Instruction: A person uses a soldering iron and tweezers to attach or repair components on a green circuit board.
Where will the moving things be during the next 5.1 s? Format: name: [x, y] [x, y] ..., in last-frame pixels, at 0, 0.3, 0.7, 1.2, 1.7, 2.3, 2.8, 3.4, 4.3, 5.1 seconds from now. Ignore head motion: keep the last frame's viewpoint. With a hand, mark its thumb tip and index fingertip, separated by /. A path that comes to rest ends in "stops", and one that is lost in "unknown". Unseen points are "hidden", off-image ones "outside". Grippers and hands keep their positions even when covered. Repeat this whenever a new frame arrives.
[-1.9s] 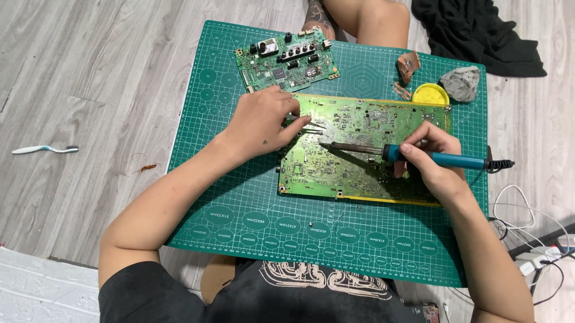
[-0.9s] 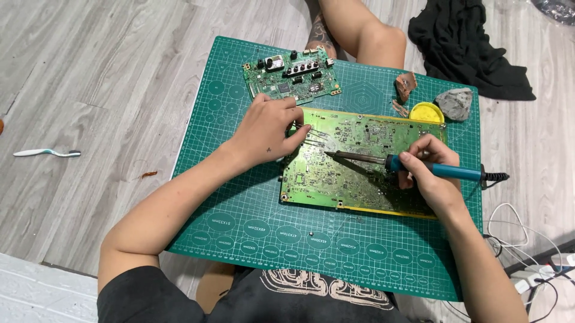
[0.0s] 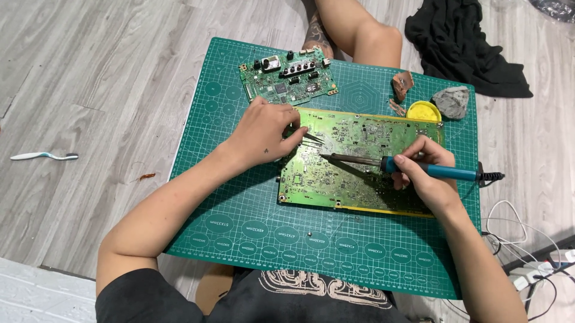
metal tweezers: [305, 135] [305, 134] [305, 134] [306, 139] [300, 147] [300, 147] [300, 146] [301, 145] [303, 136] [305, 137]
left hand: [303, 128]/[294, 131] [303, 127]/[294, 131] [303, 127]/[293, 132] [303, 128]/[291, 137] [302, 133]/[287, 136] [304, 132]/[289, 131] [306, 133]/[289, 131] [305, 132]/[289, 130] [307, 139]/[289, 131] [301, 141]/[293, 134]

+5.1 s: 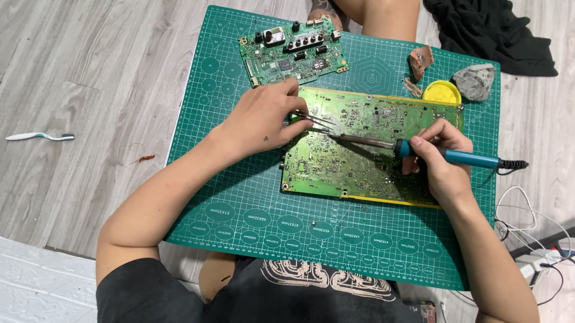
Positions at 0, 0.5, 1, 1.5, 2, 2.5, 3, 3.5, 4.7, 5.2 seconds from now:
teal-handled soldering iron: [412, 150] [412, 150] [412, 151] [412, 150] [411, 150] [411, 150] [414, 151] [415, 149] [427, 147] [433, 142]
metal tweezers: [311, 118] [303, 132] [303, 128] [303, 127] [303, 127] [298, 131] [305, 126] [306, 124] [306, 130] [317, 106]
left hand: [307, 122]/[298, 114] [310, 113]/[295, 113] [312, 109]/[293, 110] [312, 109]/[293, 110] [312, 109]/[294, 111] [312, 107]/[286, 120] [312, 104]/[287, 112] [313, 103]/[288, 113] [312, 108]/[291, 112] [319, 105]/[300, 89]
right hand: [414, 141]/[423, 147] [413, 141]/[422, 147] [414, 141]/[423, 147] [413, 140]/[422, 145] [413, 140]/[420, 145] [415, 138]/[415, 146] [416, 141]/[425, 147] [418, 138]/[426, 145] [423, 133]/[434, 142] [431, 129]/[438, 135]

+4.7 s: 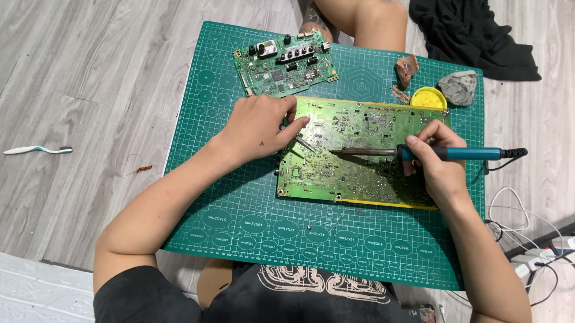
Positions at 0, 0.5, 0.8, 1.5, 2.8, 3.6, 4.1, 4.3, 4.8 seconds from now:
teal-handled soldering iron: [414, 153] [420, 148] [421, 147] [405, 153] stops
metal tweezers: [298, 139] [308, 116] [308, 117] [308, 126] [305, 121] [302, 131] stops
left hand: [303, 118]/[283, 122] [310, 114]/[292, 100] [299, 118]/[292, 101] [300, 127]/[292, 114] [298, 118]/[296, 115] [299, 129]/[292, 125] stops
right hand: [410, 139]/[420, 147] [417, 135]/[423, 140] [423, 134]/[429, 139] [406, 143]/[412, 147] [408, 145]/[410, 147] [401, 143]/[399, 148] [403, 144]/[403, 151] stops

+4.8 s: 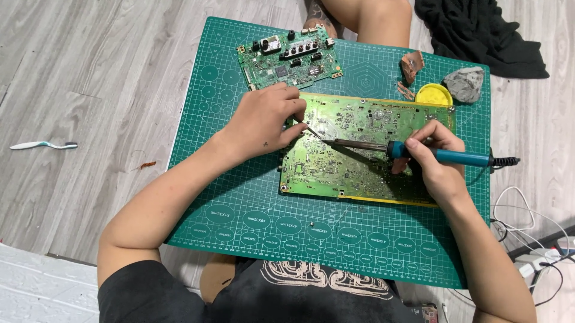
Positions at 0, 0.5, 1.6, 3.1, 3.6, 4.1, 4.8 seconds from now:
teal-handled soldering iron: [406, 151] [405, 151] [405, 152] [407, 154] [408, 156] [407, 157] [424, 160]
metal tweezers: [305, 126] [305, 128] [305, 129] [305, 136] [309, 140] [309, 142] [311, 144]
left hand: [302, 121]/[296, 121] [303, 124]/[292, 124] [304, 126]/[291, 126] [302, 134]/[289, 129] [303, 134]/[291, 129] [304, 136]/[291, 131] [307, 140]/[295, 137]
right hand: [407, 142]/[409, 149] [406, 143]/[407, 149] [408, 143]/[409, 149] [409, 145]/[418, 151] [410, 147]/[417, 152] [409, 147]/[416, 152] [425, 147]/[433, 154]

